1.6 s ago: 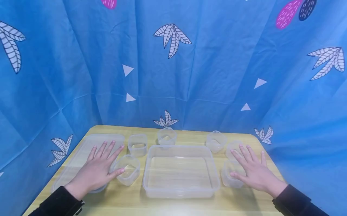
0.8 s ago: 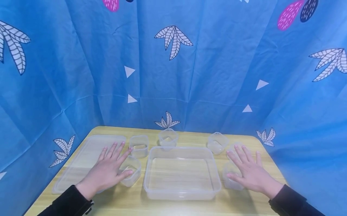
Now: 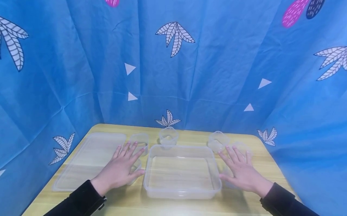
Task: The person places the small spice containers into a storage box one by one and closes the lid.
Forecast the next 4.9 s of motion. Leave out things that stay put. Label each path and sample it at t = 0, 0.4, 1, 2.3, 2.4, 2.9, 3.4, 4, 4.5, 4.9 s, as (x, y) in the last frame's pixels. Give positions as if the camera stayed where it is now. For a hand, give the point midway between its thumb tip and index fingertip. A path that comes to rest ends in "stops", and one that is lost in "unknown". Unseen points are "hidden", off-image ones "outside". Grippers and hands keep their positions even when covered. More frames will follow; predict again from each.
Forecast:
left hand: (141, 159) (145, 162) (155, 169) (164, 182) (164, 182) (164, 188) (159, 192) (156, 194) (156, 192) (156, 189)
right hand: (216, 164) (211, 165) (204, 170) (195, 181) (194, 181) (194, 181) (194, 180) (193, 183) (195, 185) (197, 187)

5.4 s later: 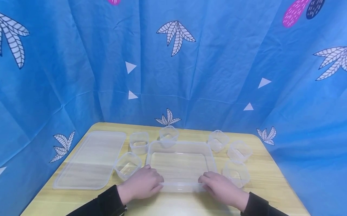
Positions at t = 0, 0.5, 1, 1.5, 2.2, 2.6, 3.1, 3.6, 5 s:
small clear spice container: (128, 166) (128, 166) (128, 166) (128, 166) (129, 167) (129, 167) (129, 168) (128, 166) (148, 143)
left hand: (156, 187) (158, 183) (145, 173) (130, 172) (125, 179) (122, 179) (124, 179) (125, 174) (145, 150)

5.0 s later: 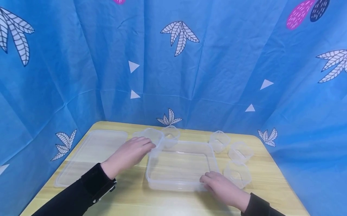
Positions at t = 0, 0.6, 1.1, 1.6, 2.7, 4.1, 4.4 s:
small clear spice container: (151, 142) (164, 148) (164, 154) (163, 157) (162, 156) stops
left hand: (148, 150) (159, 153) (161, 159) (161, 163) (162, 163) (163, 159) (163, 160)

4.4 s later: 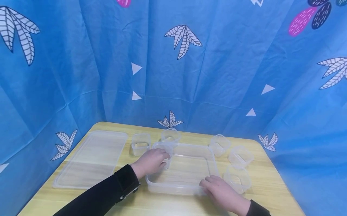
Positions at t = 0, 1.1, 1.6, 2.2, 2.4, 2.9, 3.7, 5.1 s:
small clear spice container: (142, 144) (142, 144) (142, 144) (142, 144) (142, 144) (141, 144) (137, 146) (157, 133)
left hand: (163, 162) (152, 147) (142, 146) (142, 149) (142, 149) (141, 149) (136, 146) (155, 139)

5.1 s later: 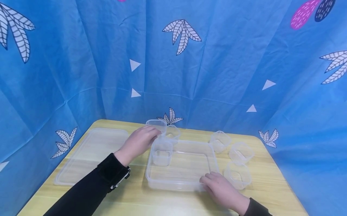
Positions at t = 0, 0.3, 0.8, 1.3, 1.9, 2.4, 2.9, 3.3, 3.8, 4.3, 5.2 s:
small clear spice container: (156, 130) (162, 133) (173, 137) (179, 140) (181, 141) (183, 147) (183, 153) stops
left hand: (155, 136) (160, 139) (172, 142) (178, 146) (181, 145) (183, 149) (183, 153) (182, 156) (179, 159) (179, 159) (182, 160)

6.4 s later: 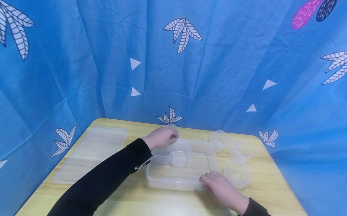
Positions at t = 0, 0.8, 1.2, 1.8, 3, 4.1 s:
small clear spice container: (170, 133) (170, 133) (170, 133) (170, 133) (157, 131) (152, 129)
left hand: (173, 140) (163, 134) (163, 136) (163, 137) (157, 129) (151, 128)

